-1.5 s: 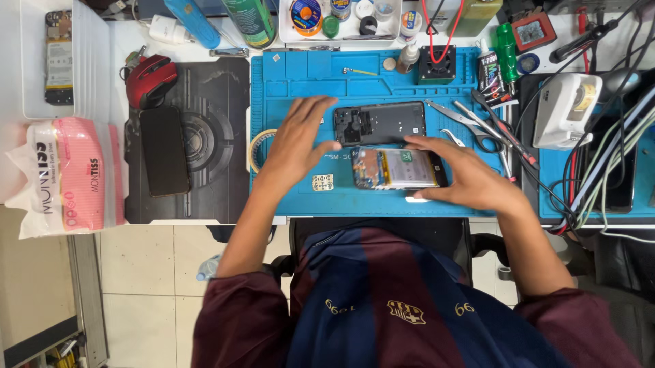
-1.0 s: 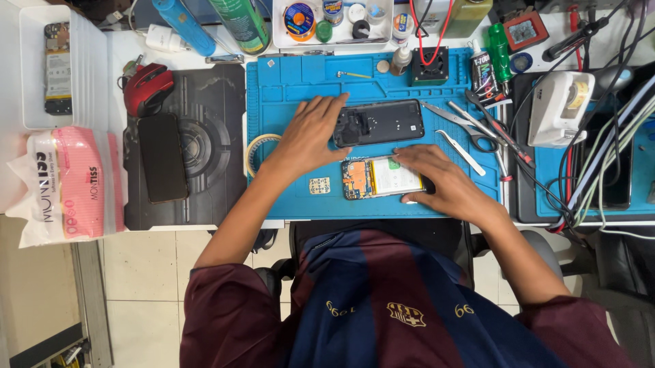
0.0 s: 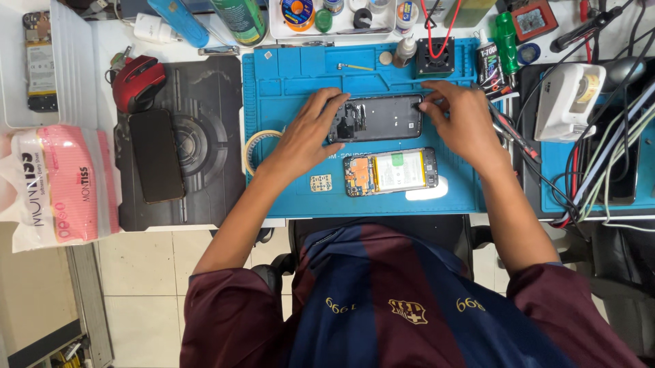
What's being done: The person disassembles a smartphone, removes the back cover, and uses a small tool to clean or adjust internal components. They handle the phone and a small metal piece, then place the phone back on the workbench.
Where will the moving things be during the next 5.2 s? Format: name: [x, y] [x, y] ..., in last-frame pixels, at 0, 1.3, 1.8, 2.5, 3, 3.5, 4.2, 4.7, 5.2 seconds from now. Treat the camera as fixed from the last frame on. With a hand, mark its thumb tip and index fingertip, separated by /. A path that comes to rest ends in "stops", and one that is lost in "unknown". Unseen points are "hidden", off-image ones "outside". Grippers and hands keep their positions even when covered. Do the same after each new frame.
blue phone back cover with black inside: [376, 119] [375, 103] [379, 115] [358, 74] [337, 72] [337, 78] [337, 78] [340, 78] [343, 77]
black plastic motherboard shield: [348, 121] [346, 107] [338, 105] [327, 102] [313, 110] [315, 118] [315, 118] [318, 117] [320, 116]
left hand: [340, 149]/[346, 95] [339, 123]/[343, 87] [328, 119]/[345, 105] [336, 112]/[326, 102] [332, 120]/[321, 109] [334, 129]/[328, 113] stops
right hand: [424, 105]/[424, 85] [421, 97]/[420, 86] [424, 120]/[423, 107] [405, 132]/[405, 104] [388, 107]/[380, 100] [400, 114]/[399, 111] [390, 113]/[388, 106] [385, 102]/[381, 98] [399, 98]/[397, 93]

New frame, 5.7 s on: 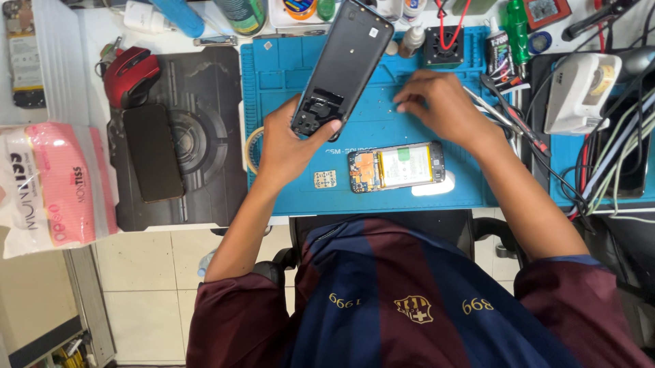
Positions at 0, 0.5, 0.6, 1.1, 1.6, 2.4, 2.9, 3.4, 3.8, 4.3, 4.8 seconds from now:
blue phone back cover with black inside: [343, 70] [345, 69] [347, 70] [341, 69] [339, 71] [338, 69] [337, 72] [351, 78] [408, 91] [441, 75] [424, 78]
black plastic motherboard shield: [318, 111] [320, 112] [324, 113] [318, 112] [316, 113] [314, 111] [315, 114] [327, 116] [372, 111] [404, 80] [394, 78]
left hand: [337, 124]/[330, 107] [340, 122]/[332, 106] [343, 124]/[335, 108] [338, 123]/[330, 107] [336, 123]/[329, 106] [335, 123]/[327, 109] [335, 125]/[327, 109] [347, 131]/[341, 113] [370, 122]/[362, 93] [395, 106]/[373, 64] [390, 103]/[357, 53]
right hand: [400, 110]/[396, 101] [384, 106]/[382, 103] [382, 107]/[380, 104] [388, 93]/[382, 85] [389, 95]/[382, 88] [359, 119]/[359, 110] [376, 97]/[370, 90] [405, 119]/[403, 102] [444, 92]/[447, 74] [473, 92]/[475, 74] [468, 93]/[518, 67]

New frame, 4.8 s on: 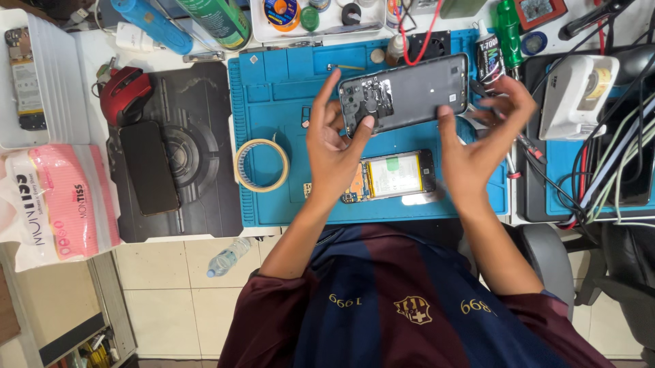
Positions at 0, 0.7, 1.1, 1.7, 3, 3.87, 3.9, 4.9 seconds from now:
blue phone back cover with black inside: [403, 96] [353, 96] [267, 86] [385, 125] [362, 149] [377, 187] [379, 192] [387, 171]
black plastic motherboard shield: [366, 102] [327, 120] [343, 119] hidden hidden [336, 101] stops
left hand: [371, 120]/[336, 72] [352, 146]/[306, 97] [281, 135]/[213, 109] [351, 180]/[308, 99] [353, 149]/[355, 79] [358, 179]/[395, 134] [363, 186]/[400, 137] [251, 199]/[340, 159]
right hand: [449, 111]/[499, 85] [354, 115]/[364, 108] [364, 104]/[368, 96] [478, 111]/[477, 70] [449, 141]/[450, 140] [445, 144]/[438, 115] [444, 144]/[439, 117] [445, 160]/[453, 157]

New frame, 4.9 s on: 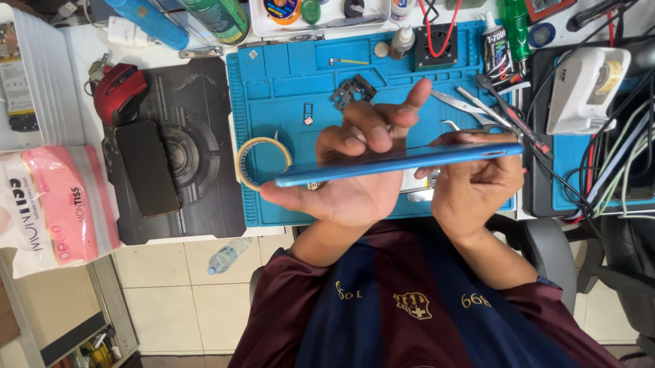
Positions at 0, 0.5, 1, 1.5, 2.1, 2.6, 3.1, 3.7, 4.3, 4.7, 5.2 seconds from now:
blue phone back cover with black inside: [399, 164] [399, 143] [402, 161] [399, 158] [396, 147] [375, 122] [381, 117] [380, 114] [391, 118] stops
black and red cleaning toothbrush: [513, 116] [513, 116] [513, 116] [513, 116] [513, 116] [511, 112] [496, 141] [442, 135] [427, 143] [446, 143] [427, 156]
left hand: [259, 195]/[355, 155] [262, 158]/[354, 134] [267, 172]/[351, 164] [264, 183]/[348, 166] [269, 190]/[354, 156] [252, 167]/[330, 124] [267, 154]/[343, 120] [269, 150]/[342, 116] [279, 163]/[351, 118] [285, 167]/[359, 126] [284, 171]/[360, 130]
right hand: [457, 150]/[464, 146] [464, 144]/[474, 128] [458, 145]/[475, 135] [427, 140]/[445, 148] [445, 132]/[449, 129] [499, 113]/[508, 103] [497, 125]/[492, 122] [447, 141]/[420, 125] [430, 154]/[407, 135] [447, 153]/[424, 132] [432, 172]/[407, 155]

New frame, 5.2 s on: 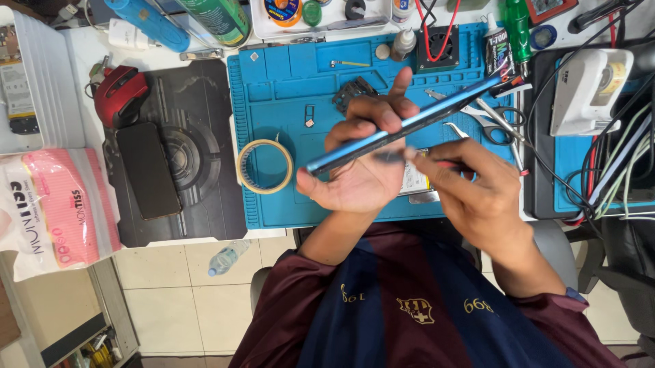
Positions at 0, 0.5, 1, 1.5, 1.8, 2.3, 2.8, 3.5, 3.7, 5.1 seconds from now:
blue phone back cover with black inside: [403, 124] [398, 126] [418, 137] [405, 132] [403, 127] [382, 132] [389, 139] [397, 168] [401, 171] [398, 137]
black and red cleaning toothbrush: [435, 160] [488, 144] [463, 165] [489, 147] [494, 147] [484, 135] [480, 143] [477, 167] [480, 162] [501, 160]
left hand: [290, 174]/[368, 134] [287, 175]/[361, 136] [298, 189]/[385, 150] [287, 182]/[369, 146] [288, 172]/[365, 137] [268, 187]/[342, 146] [270, 190]/[347, 153] [268, 206]/[353, 191] [273, 212]/[356, 197] [274, 178]/[352, 148]
right hand: [436, 175]/[412, 158] [471, 148]/[461, 133] [441, 167]/[430, 151] [472, 150]/[463, 130] [476, 144]/[473, 125] [469, 134]/[464, 120] [461, 137]/[455, 121] [454, 174]/[451, 154] [454, 167]/[455, 153] [484, 158]/[497, 140]

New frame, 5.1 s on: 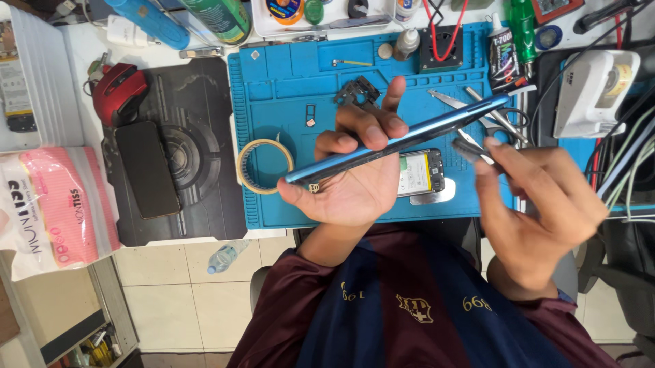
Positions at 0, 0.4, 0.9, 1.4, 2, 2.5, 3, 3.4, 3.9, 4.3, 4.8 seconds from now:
phone body with exposed battery: [409, 173] [409, 173] [409, 173] [409, 173] [409, 173] [409, 173] [392, 189] [406, 209] [421, 199] [419, 187] [422, 162]
blue phone back cover with black inside: [397, 141] [402, 144] [398, 148] [384, 131] [356, 131] [427, 102] [482, 95] [497, 104] [473, 118] [443, 145] [428, 158]
black and red cleaning toothbrush: [501, 168] [431, 212] [454, 212] [482, 210] [462, 127] [455, 160] [442, 213] stops
left hand: [271, 182]/[350, 153] [276, 185]/[351, 147] [269, 190]/[341, 158] [265, 164]/[333, 134] [265, 154]/[317, 112] [345, 182]/[337, 88] [357, 212]/[344, 152] [385, 212]/[379, 139] [458, 151]/[436, 94] [455, 132]/[424, 80] [461, 126]/[424, 69]
right hand: [483, 161]/[496, 143] [390, 184]/[391, 158] [415, 170]/[426, 150] [451, 149]/[458, 146] [459, 137]/[442, 103] [467, 113]/[465, 106] [527, 94]/[511, 81] [550, 87]/[503, 67] [513, 111]/[474, 78] [470, 140]/[426, 115] [453, 153]/[401, 131]

